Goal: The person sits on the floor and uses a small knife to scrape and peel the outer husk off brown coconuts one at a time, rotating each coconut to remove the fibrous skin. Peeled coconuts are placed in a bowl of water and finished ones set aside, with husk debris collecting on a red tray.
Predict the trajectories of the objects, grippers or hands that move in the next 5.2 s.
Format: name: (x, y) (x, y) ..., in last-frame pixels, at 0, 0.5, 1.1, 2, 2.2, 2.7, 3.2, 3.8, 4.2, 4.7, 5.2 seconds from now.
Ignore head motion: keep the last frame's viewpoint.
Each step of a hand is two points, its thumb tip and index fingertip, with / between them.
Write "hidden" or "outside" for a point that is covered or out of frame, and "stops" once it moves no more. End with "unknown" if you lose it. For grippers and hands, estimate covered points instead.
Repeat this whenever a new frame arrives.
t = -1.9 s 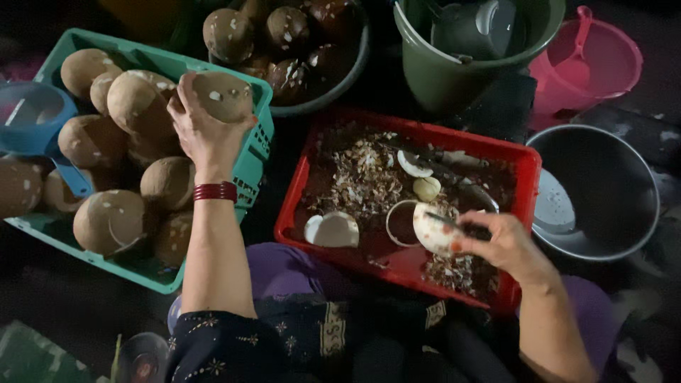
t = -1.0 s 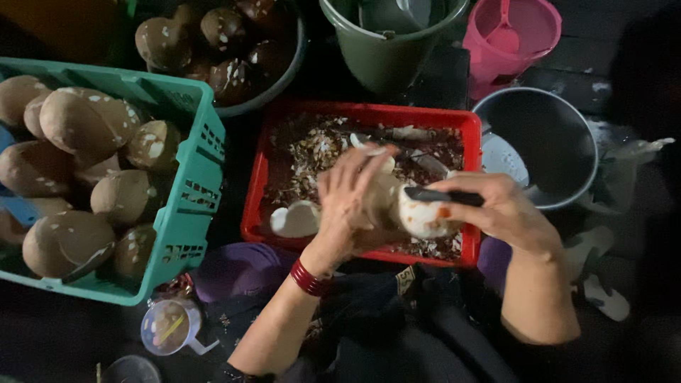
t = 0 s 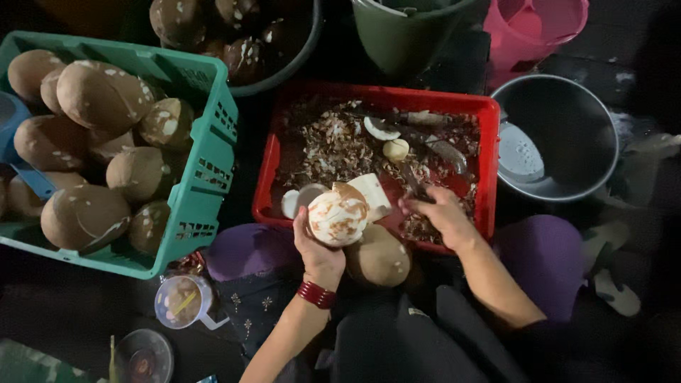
small black-handled knife: (415, 191) (371, 182) (416, 236) (409, 154) (426, 130) (443, 157) (417, 177) (443, 159) (427, 167) (414, 156) (424, 157)
whole brown coconut: (379, 256) (379, 256) (381, 254) (395, 187) (404, 200) (393, 194) (401, 196) (401, 196) hidden hidden hidden
large mostly peeled white coconut piece: (338, 215) (320, 201) (331, 218) (326, 166) (348, 168) (392, 201) (390, 200) (402, 186) (401, 193) (402, 194) (390, 200)
cream plastic ring stand: (369, 197) (366, 181) (394, 200) hidden hidden hidden hidden hidden hidden hidden hidden
left hand: (296, 211)/(312, 198) (282, 200)/(304, 182) (304, 223)/(319, 204) (293, 173)/(313, 155) (304, 173)/(333, 153) (402, 213)/(369, 177) (384, 188)/(374, 169) (419, 210)/(393, 157) (419, 214)/(395, 165) (412, 215)/(393, 173) (410, 213)/(390, 167)
right hand: (409, 201)/(406, 195) (383, 182)/(380, 173) (421, 249)/(402, 220) (402, 163)/(419, 158) (420, 155)/(412, 139) (437, 189)/(423, 172) (430, 187)/(420, 178) (440, 173)/(427, 165) (431, 181)/(422, 171) (412, 175)/(406, 168) (404, 180)/(401, 173)

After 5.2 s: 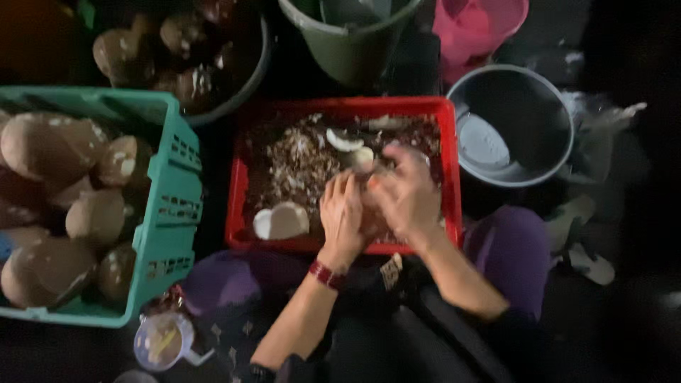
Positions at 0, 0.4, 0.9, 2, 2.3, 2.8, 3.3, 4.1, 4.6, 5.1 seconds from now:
small black-handled knife: (397, 156) (404, 156) (353, 190) (382, 166) (388, 161) (376, 169) (362, 179) (394, 162) (403, 162) (407, 187)
large mostly peeled white coconut piece: (369, 202) (372, 189) (369, 182) (368, 191) (370, 196) (372, 201) (357, 203) (371, 202) (369, 226) (244, 84)
left hand: (390, 212)/(364, 170) (379, 204)/(360, 158) (373, 201)/(360, 160) (391, 210)/(360, 164) (388, 229)/(357, 166) (383, 215)/(355, 173) (375, 216)/(349, 180) (390, 233)/(356, 166) (352, 235)/(337, 190) (257, 99)/(242, 87)
right hand: (380, 181)/(376, 175) (405, 179)/(399, 173) (376, 183)/(376, 170) (371, 176)/(370, 170) (397, 171)/(387, 169) (380, 185)/(374, 188) (369, 194)/(367, 183) (400, 171)/(397, 166) (408, 178)/(408, 174) (424, 204)/(422, 197)

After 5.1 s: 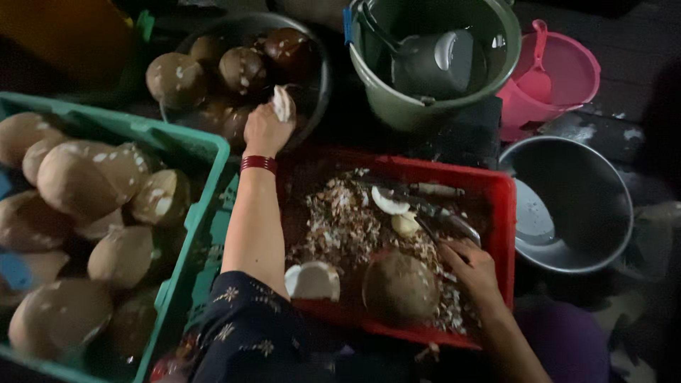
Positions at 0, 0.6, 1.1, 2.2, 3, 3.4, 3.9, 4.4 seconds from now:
small black-handled knife: (429, 230) (425, 239) (409, 259) (436, 194) (476, 215) (487, 258) (490, 255) (426, 215)
large mostly peeled white coconut piece: (282, 104) (350, 130) (428, 160) (553, 202) stops
curved white coconut piece: (389, 202) (389, 202) (389, 202) (381, 189) (375, 208) (389, 211) (347, 159) (325, 161)
small coconut fragment: hidden hidden hidden (433, 228) (433, 228) (436, 226) (440, 219) (401, 230)
left hand: (291, 119)/(279, 105) (261, 123)/(261, 129) (412, 166)/(402, 159) (363, 188)/(366, 179) (348, 210)/(364, 197) (380, 210)/(400, 184) (358, 178)/(338, 134) (403, 253)/(380, 211)
right hand: (445, 251)/(443, 242) (439, 256)/(438, 243) (399, 260)/(402, 246) (435, 211)/(431, 201) (460, 220)/(465, 207) (440, 232)/(439, 219) (428, 236)/(441, 219) (412, 230)/(412, 211)

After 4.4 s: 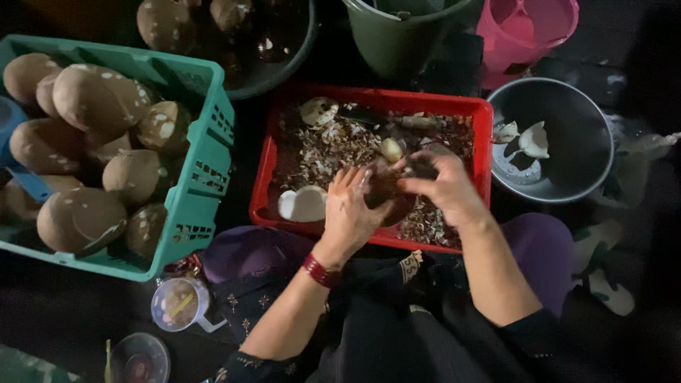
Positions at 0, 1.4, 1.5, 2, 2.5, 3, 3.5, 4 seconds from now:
small black-handled knife: (417, 168) (363, 191) (359, 193) (374, 170) (394, 149) (392, 165) (372, 178) (373, 178)
right hand: (404, 183)/(404, 165) (395, 181)/(394, 171) (388, 191)/(384, 180) (379, 184)/(382, 173) (393, 172)/(397, 170) (409, 180)/(407, 176) (383, 187)/(381, 172) (383, 179)/(383, 172)

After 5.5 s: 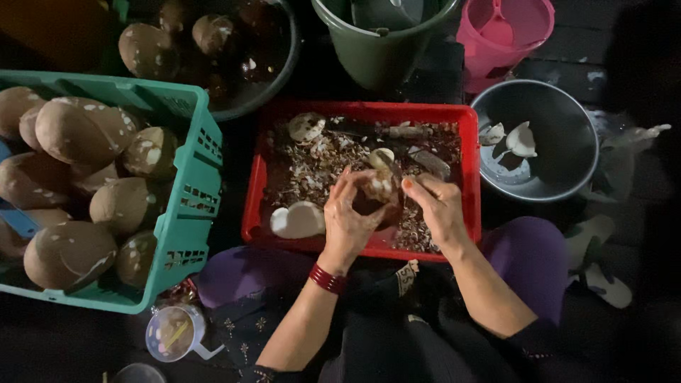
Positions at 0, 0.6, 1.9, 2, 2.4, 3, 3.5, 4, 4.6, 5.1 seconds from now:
small black-handled knife: (392, 168) (370, 165) (402, 161) (395, 171) (402, 173) (357, 193) (390, 164) (372, 170) (433, 188) (398, 198)
small coconut fragment: (380, 186) (378, 198) (370, 186) (373, 185) (372, 185) (378, 190) (383, 193) (374, 193) (325, 153) (287, 122)
left hand: (388, 207)/(371, 175) (396, 216)/(370, 176) (366, 190)/(361, 168) (375, 196)/(369, 169) (380, 208)/(369, 172) (390, 211)/(376, 177) (390, 212)/(371, 177) (387, 209)/(371, 182) (253, 104)/(249, 98) (262, 112)/(254, 124)
right hand: (405, 183)/(400, 188) (381, 178)/(378, 167) (409, 184)/(400, 174) (405, 189)/(399, 177) (406, 188)/(400, 179) (378, 195)/(376, 184) (388, 182)/(388, 176) (379, 185)/(380, 176) (438, 196)/(433, 189) (416, 209)/(413, 202)

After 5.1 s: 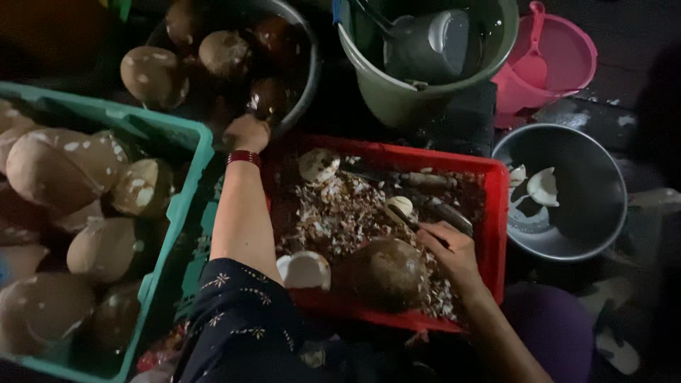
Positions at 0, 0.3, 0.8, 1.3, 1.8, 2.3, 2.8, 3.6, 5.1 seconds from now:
small black-handled knife: (403, 219) (394, 216) (404, 194) (414, 174) (432, 163) (436, 187) (445, 187) hidden hidden
small coconut fragment: (295, 134) (273, 112) (521, 173) stops
partly peeled coconut half: (303, 270) (303, 270) (303, 270) (315, 232) (326, 210) (382, 248) (393, 232) (386, 229) (383, 237)
left hand: (269, 112)/(259, 123) (290, 114)/(291, 114) (408, 124)/(396, 99) (320, 225)/(310, 214) (299, 215)/(306, 194) (342, 181)/(345, 173) (407, 226)/(376, 174) (394, 244)/(384, 190) (401, 248)/(378, 206)
right hand: (421, 234)/(418, 225) (407, 231)/(402, 221) (414, 208)/(414, 200) (425, 187)/(425, 181) (439, 185)/(427, 171) (412, 228)/(414, 196) (425, 210)/(423, 198) (395, 222)/(398, 197) (400, 225)/(396, 219)

